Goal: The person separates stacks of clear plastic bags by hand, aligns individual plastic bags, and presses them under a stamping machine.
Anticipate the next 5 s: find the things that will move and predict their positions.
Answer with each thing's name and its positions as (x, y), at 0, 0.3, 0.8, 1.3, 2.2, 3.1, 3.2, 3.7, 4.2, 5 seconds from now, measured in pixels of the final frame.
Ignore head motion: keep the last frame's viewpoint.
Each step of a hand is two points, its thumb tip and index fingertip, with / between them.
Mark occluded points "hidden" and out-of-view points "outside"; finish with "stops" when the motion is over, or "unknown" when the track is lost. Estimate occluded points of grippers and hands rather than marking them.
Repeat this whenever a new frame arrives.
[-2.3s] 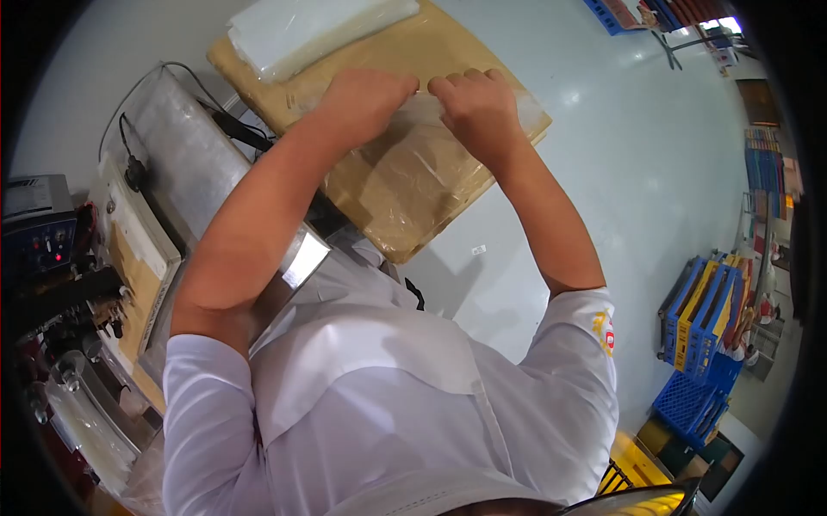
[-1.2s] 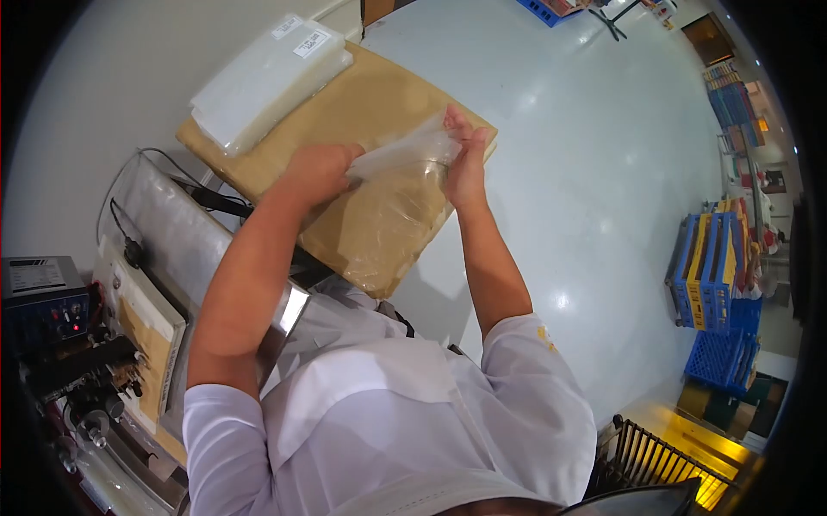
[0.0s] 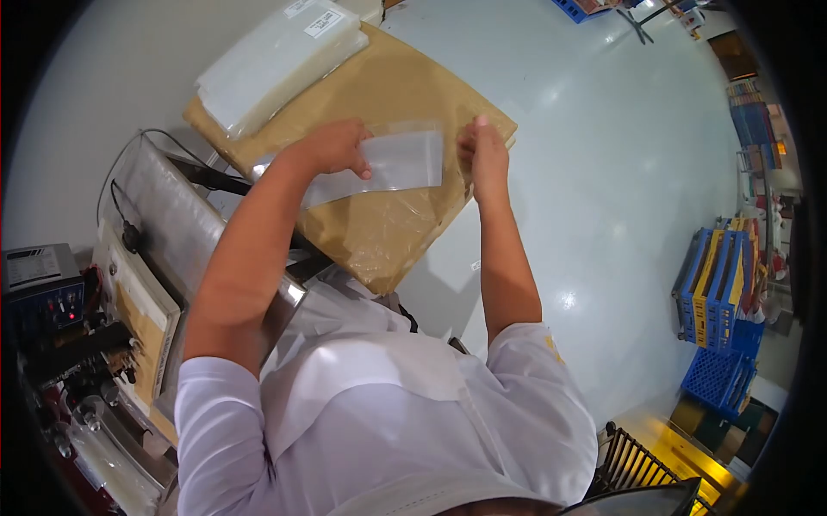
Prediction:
thin stack of clear plastic bags: (362, 164) (357, 159) (383, 144) (393, 131) (382, 131) (341, 119) (338, 117) (321, 103) stops
thick stack of clear plastic bags: (275, 59) (275, 59) (275, 59) (275, 59) (275, 59) (275, 59) (275, 59) (275, 59) (274, 64) (172, 389)
small white printed label: (323, 23) (323, 23) (323, 23) (323, 23) (323, 23) (323, 23) (323, 23) (323, 23) (324, 26) (227, 287)
left hand: (360, 174)/(373, 147) (367, 168)/(377, 132) (376, 148)/(387, 125) (325, 108)/(312, 101) (324, 107)/(319, 126) (280, 141)/(285, 130) (282, 136)/(284, 127) (277, 120)/(255, 56) (271, 121)/(234, 73) (153, 461)/(136, 427)
right hand: (480, 115)/(468, 123) (415, 146)/(442, 120) (435, 149)/(442, 128) (470, 141)/(477, 125) (458, 129)/(464, 110) (382, 115)/(397, 105) (355, 124)/(369, 119) (338, 120)/(364, 105) (340, 128)/(345, 112) (219, 258)/(202, 247)

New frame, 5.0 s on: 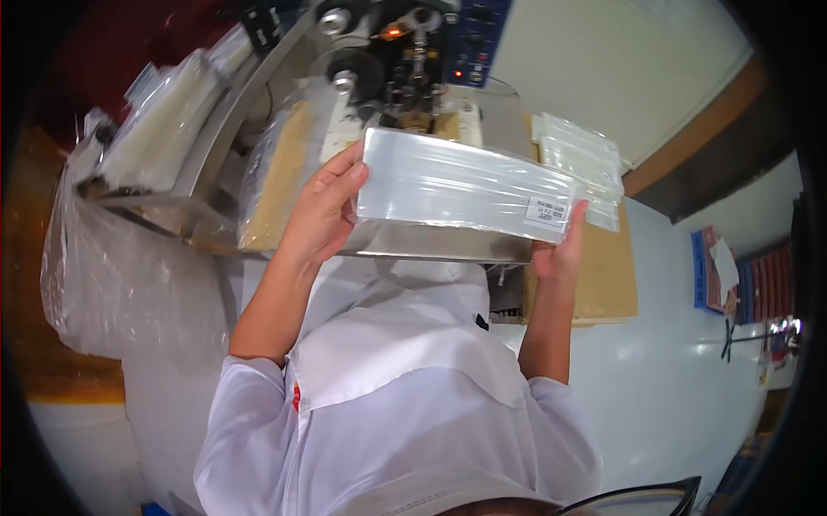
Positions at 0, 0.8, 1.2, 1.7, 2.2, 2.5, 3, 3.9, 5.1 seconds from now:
thick stack of clear plastic bags: (465, 187) (483, 174) (441, 215) (401, 238) (407, 212) (412, 212) (418, 214) stops
clear plastic wrapper: (465, 187) (484, 174) (439, 216) (398, 237) (406, 212) (412, 212) (418, 214) stops
small white printed label: (547, 212) (538, 155) (400, 176) (360, 212) (349, 208) stops
left hand: (364, 166)/(377, 145) (362, 205)/(367, 183) (359, 202)/(352, 132) (326, 218)/(323, 200) (326, 221)/(321, 209) (323, 223)/(328, 212) (325, 212)/(319, 214) (330, 210)/(332, 203) (310, 200)/(309, 195)
right hand: (583, 204)/(559, 188) (522, 179)/(526, 131) (406, 187)/(380, 147) (361, 255)/(360, 183) (334, 230)/(343, 176) (338, 236)/(344, 185) (337, 241)/(343, 185) (335, 239)/(346, 186) (337, 242)/(350, 182)

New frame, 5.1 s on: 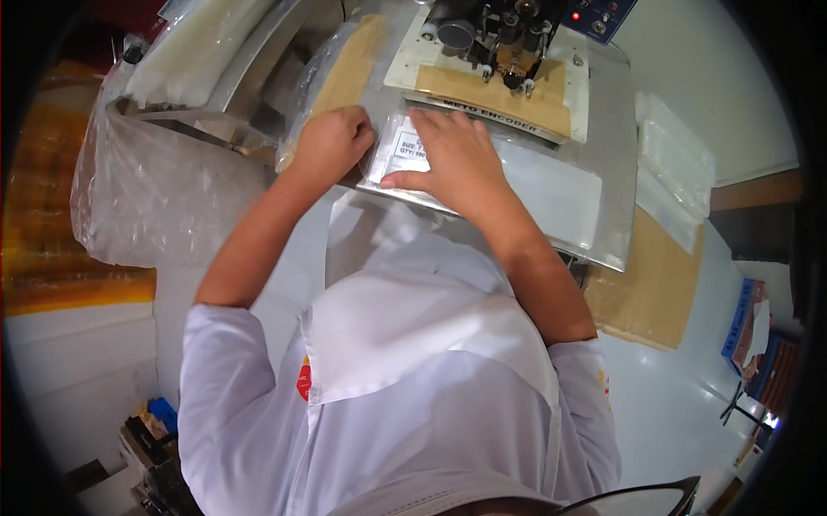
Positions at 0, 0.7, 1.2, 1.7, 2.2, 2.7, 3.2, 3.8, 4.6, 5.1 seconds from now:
thick stack of clear plastic bags: (498, 174) (447, 189) (439, 185) (440, 189) (456, 185) (454, 184) (444, 181) (453, 181) (462, 181) (455, 180)
clear plastic wrapper: (498, 174) (447, 189) (439, 185) (440, 189) (456, 185) (454, 184) (444, 181) (453, 181) (462, 181) (455, 180)
left hand: (366, 127)/(365, 121) (335, 198)/(345, 197) (346, 194)/(353, 194) (327, 204)/(339, 203) (325, 196)/(329, 199) (328, 202)/(332, 207) (329, 199)/(345, 193) (307, 197)/(318, 191) (358, 196)/(367, 201) (353, 193)/(360, 205)
right hand: (388, 185)/(417, 114) (347, 226)/(349, 202) (351, 208)/(353, 205) (357, 192)/(353, 189) (354, 191)/(350, 187) (352, 186)/(352, 188) (360, 181)/(345, 170) (361, 199)/(359, 193) (361, 200)/(359, 190) (356, 200)/(363, 201)

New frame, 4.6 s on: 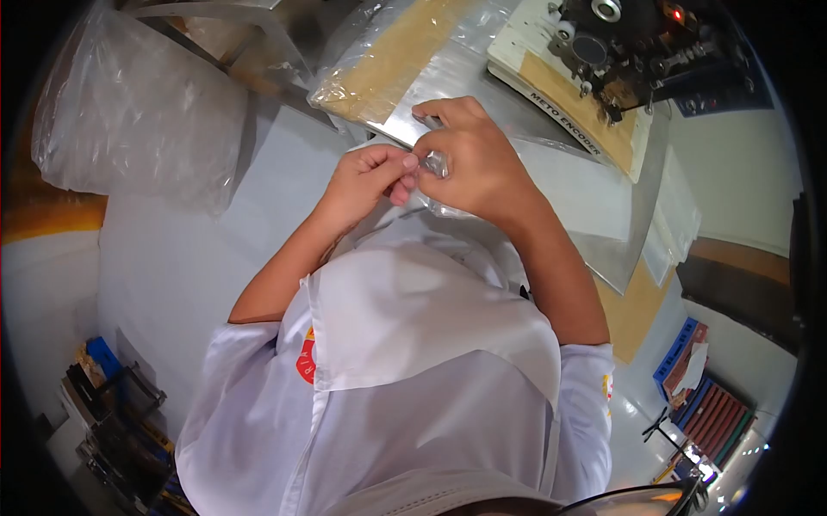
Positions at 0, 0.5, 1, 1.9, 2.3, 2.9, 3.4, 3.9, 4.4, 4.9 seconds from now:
thick stack of clear plastic bags: (540, 184) (539, 184) (521, 128) (506, 106) (495, 103) (501, 102) (500, 112) (508, 119) (540, 196) (551, 184)
clear plastic wrapper: (540, 184) (543, 184) (541, 140) (523, 117) (509, 112) (517, 113) (516, 121) (525, 127) (565, 217) (576, 194)
black drawer with wooden front: hidden hidden (628, 326) (586, 309) (556, 361) (564, 397) (564, 397) (536, 384) (602, 379) (602, 379)
small white printed label: hidden hidden hidden (471, 78) (456, 69) (465, 73) (468, 75) (474, 80) (510, 168) (524, 145)
left hand: (412, 159)/(417, 167) (415, 156)/(415, 171) (438, 150)/(438, 145) (432, 75)/(433, 73) (418, 56)/(424, 57) (435, 59)/(444, 54) (437, 58)/(439, 56) (444, 48)/(440, 61) (461, 125)/(454, 138) (502, 141)/(498, 102)
right hand: (428, 168)/(426, 156) (438, 172)/(441, 173) (518, 163)/(520, 140) (595, 306)/(585, 305) (559, 360)/(551, 359) (571, 382)/(590, 396) (578, 340)/(601, 361) (563, 376)/(544, 382) (644, 362)/(657, 368) (647, 255)/(650, 245)

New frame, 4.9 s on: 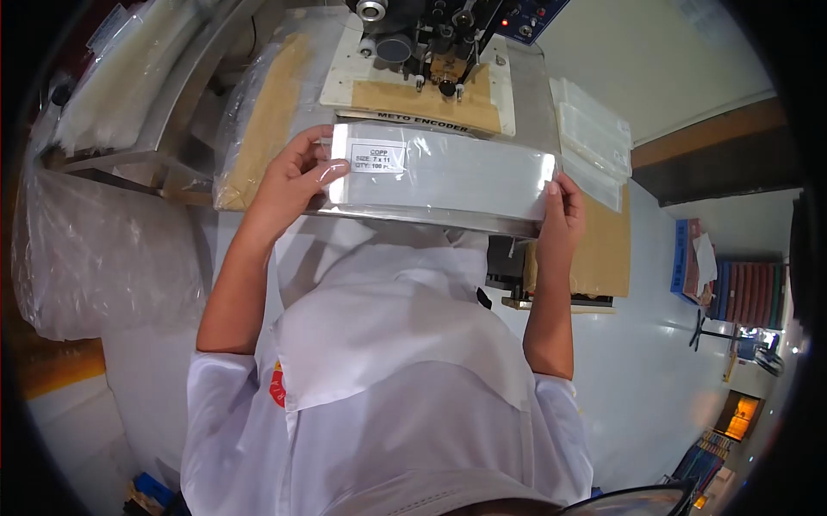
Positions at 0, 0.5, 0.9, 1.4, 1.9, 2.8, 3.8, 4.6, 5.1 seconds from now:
thick stack of clear plastic bags: (442, 172) (395, 169) (398, 169) (402, 163) (402, 163) (402, 163) (402, 163) (402, 163) (449, 212)
clear plastic wrapper: (442, 172) (536, 198) (633, 231) (586, 275) (572, 296) (577, 308) hidden (565, 315) (565, 315)
black drawer with wooden front: (569, 307) (569, 307) (569, 307) (573, 308) (566, 322) (581, 343) stops
small white printed label: (377, 157) (324, 148) (351, 153) hidden hidden (366, 201) hidden hidden hidden
left hand: (349, 167)/(341, 137) (309, 155)/(296, 125) (339, 159)/(335, 107) (364, 199)/(383, 161) (357, 196)/(370, 173) (359, 174)/(365, 145) (231, 92)/(239, 82) (316, 112)/(317, 109) (386, 241)/(383, 211)
right hand: (552, 184)/(553, 174) (609, 202)/(610, 199) (540, 233)/(573, 192) (574, 299)/(583, 297) (551, 312)/(555, 312) (590, 303)/(612, 303) (448, 214)/(442, 180) (445, 269)/(436, 263) (419, 247)/(406, 227)

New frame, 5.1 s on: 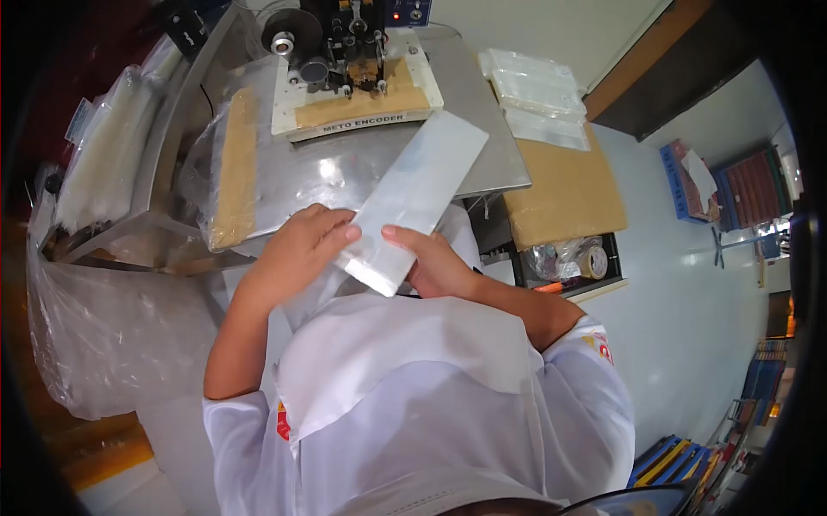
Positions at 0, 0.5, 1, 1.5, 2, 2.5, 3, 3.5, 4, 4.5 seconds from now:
thick stack of clear plastic bags: (416, 200) (176, 392) (217, 406) (221, 294) (139, 393) (176, 404) (221, 404) (226, 346) (225, 213) (381, 174)
left hand: (352, 234)/(347, 212) (206, 315)/(180, 256) (186, 334)/(189, 306) (202, 295)/(226, 274) (125, 356)/(124, 323) (199, 346)/(194, 334) (198, 347)/(202, 317) (248, 301)/(230, 288) (211, 268)/(188, 218) (339, 203)/(333, 160)
right hand: (386, 232)/(374, 221) (251, 336)/(231, 291) (238, 345)/(231, 312) (257, 353)/(228, 327) (232, 402)/(174, 295) (240, 352)/(230, 309) (255, 346)/(257, 314) (257, 307)/(269, 294) (321, 251)/(296, 200) (432, 168)/(405, 143)

